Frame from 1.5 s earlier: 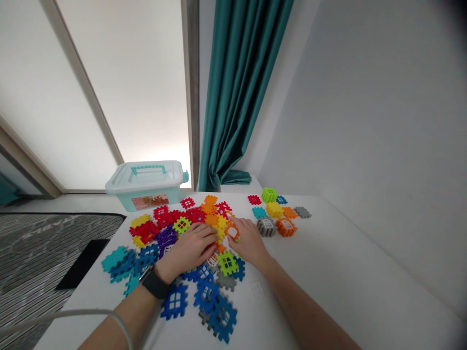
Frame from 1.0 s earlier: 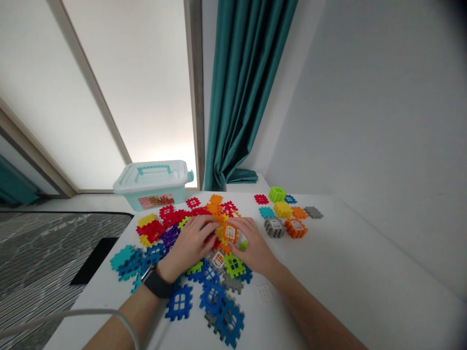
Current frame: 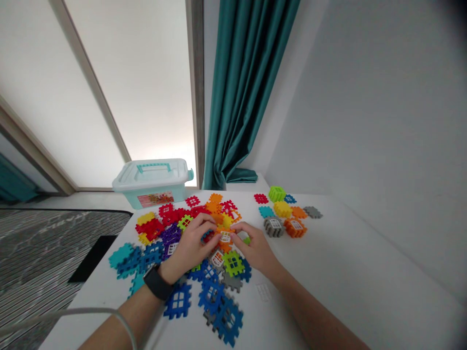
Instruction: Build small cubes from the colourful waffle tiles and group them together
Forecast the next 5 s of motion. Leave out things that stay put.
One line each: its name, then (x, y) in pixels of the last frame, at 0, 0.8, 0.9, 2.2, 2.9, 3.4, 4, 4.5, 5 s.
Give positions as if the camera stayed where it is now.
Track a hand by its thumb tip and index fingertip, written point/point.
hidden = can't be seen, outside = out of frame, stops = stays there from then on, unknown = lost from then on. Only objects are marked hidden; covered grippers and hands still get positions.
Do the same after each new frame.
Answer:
orange waffle tile with white window: (225, 237) (220, 224) (220, 225) (223, 233) (222, 235) (223, 234) (222, 230) (220, 234) (226, 234)
left hand: (218, 234)/(218, 234) (216, 234)/(215, 220) (215, 235)/(216, 220) (213, 243)/(218, 224) (211, 233)/(216, 227) (214, 233)/(216, 229) (212, 233)/(214, 227) (209, 229)/(213, 228) (217, 235)/(218, 238)
right hand: (231, 235)/(229, 234) (233, 240)/(224, 228) (233, 240)/(224, 229) (231, 246)/(221, 233) (230, 244)/(221, 231) (228, 244)/(224, 236) (228, 243)/(224, 236) (229, 245)/(221, 234) (231, 236)/(227, 235)

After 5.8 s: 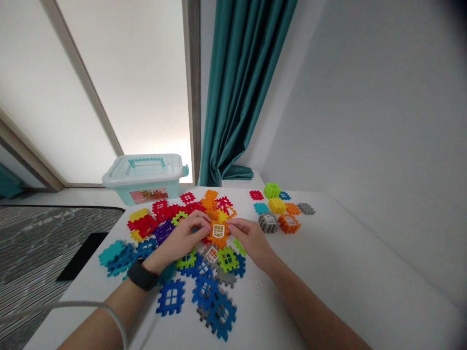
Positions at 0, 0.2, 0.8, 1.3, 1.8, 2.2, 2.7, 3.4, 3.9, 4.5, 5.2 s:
orange waffle tile with white window: (218, 231) (219, 231) (217, 227) (218, 226) (221, 226) (226, 224) (265, 220) (290, 219) stops
left hand: (211, 227)/(210, 238) (212, 227)/(212, 235) (213, 234)/(211, 229) (213, 237)/(211, 221) (217, 238)/(214, 221) (221, 234)/(219, 217) (244, 240)/(247, 228) (260, 246)/(259, 246) stops
right hand: (226, 227)/(221, 227) (229, 229)/(224, 227) (227, 234)/(219, 231) (224, 235)/(220, 224) (223, 236)/(221, 223) (228, 232)/(226, 221) (269, 230)/(266, 220) (294, 226)/(291, 219) (294, 226)/(291, 219) (294, 226)/(291, 219) (284, 229)/(286, 214)

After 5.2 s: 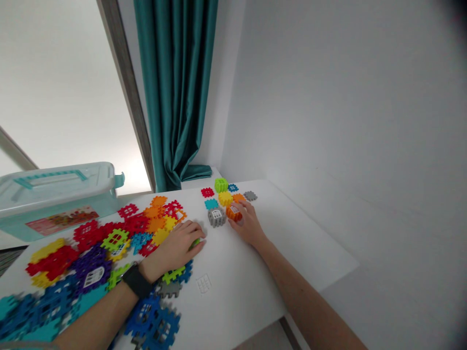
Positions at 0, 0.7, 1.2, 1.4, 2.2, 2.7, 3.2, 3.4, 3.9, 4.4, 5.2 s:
left hand: (205, 244)/(206, 242) (204, 243)/(206, 242) (204, 243)/(206, 242) (205, 243)/(206, 242) (205, 244)/(206, 242) (205, 244)/(206, 243) (204, 244)/(206, 242) (204, 244)/(206, 242) (204, 243)/(206, 242) (204, 245)/(206, 243) (149, 244)/(154, 240)
right hand: (231, 219)/(230, 206) (231, 219)/(225, 209) (234, 216)/(232, 204) (233, 215)/(232, 204) (231, 219)/(226, 214) (230, 220)/(225, 216) (235, 220)/(241, 201) (235, 220)/(240, 201) (235, 220)/(238, 201) (241, 217)/(242, 202) (176, 231)/(170, 223)

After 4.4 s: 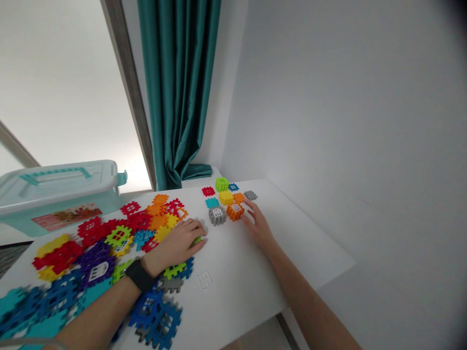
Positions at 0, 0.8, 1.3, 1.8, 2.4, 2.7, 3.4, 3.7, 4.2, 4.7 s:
grey waffle tile with white window: hidden (151, 266) (151, 266) (151, 266) (151, 266) (153, 266) (148, 251) (147, 249) (151, 243) (149, 239)
left hand: (206, 242)/(207, 240) (152, 241)/(157, 237) (135, 250)/(142, 244) (146, 254)/(153, 249) (141, 264)/(150, 257) (146, 280)/(155, 262) (145, 253)/(148, 256) (145, 247)/(147, 251) (149, 254)/(147, 234) (147, 249)/(146, 232)
right hand: (242, 215)/(243, 201) (178, 228)/(172, 221) (170, 241)/(158, 242) (173, 247)/(161, 242) (168, 249)/(162, 250) (167, 253)/(162, 254) (166, 246)/(160, 250) (161, 249)/(162, 252) (165, 241)/(167, 247) (165, 247)/(155, 234)

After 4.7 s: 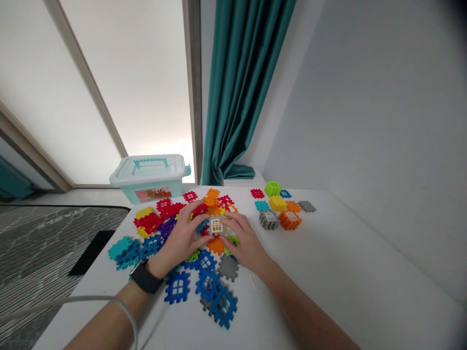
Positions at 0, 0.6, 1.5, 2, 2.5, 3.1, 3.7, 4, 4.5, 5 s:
grey waffle tile with white window: (216, 226) (217, 225) (218, 229) (215, 230) (215, 231) (216, 231) (217, 227) (218, 226) (221, 228) (255, 217)
left hand: (209, 234)/(210, 219) (210, 233)/(211, 217) (212, 238)/(214, 227) (208, 224)/(208, 234) (207, 223)/(206, 235) (209, 229)/(210, 237) (211, 237)/(210, 221) (211, 235)/(211, 220) (216, 240)/(213, 225) (224, 236)/(229, 229)
right hand: (224, 237)/(218, 222) (226, 235)/(224, 217) (229, 232)/(221, 230) (224, 228)/(220, 228) (221, 232)/(220, 229) (226, 233)/(223, 235) (224, 237)/(220, 226) (224, 236)/(220, 222) (224, 239)/(222, 224) (258, 227)/(257, 215)

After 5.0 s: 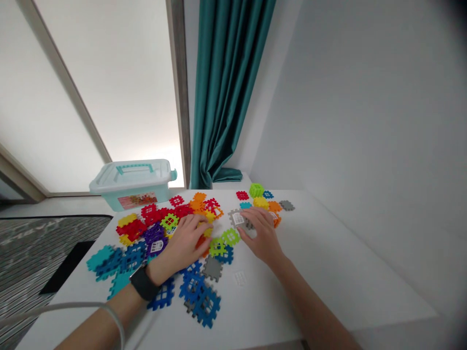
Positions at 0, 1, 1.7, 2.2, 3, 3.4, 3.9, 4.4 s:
grey waffle tile with white window: (237, 218) (253, 215) stops
left hand: (208, 238)/(213, 231) (247, 223)/(247, 221) (246, 223)/(247, 222) (246, 223)/(247, 223) (245, 223)/(247, 221) (239, 223)/(240, 220) (208, 233)/(210, 233) (191, 235)/(196, 235)
right hand: (240, 227)/(239, 216) (256, 221)/(255, 214) (256, 221)/(256, 215) (256, 222)/(255, 217) (258, 223)/(256, 217) (256, 227)/(249, 221) (228, 238)/(221, 235) (207, 241)/(203, 235)

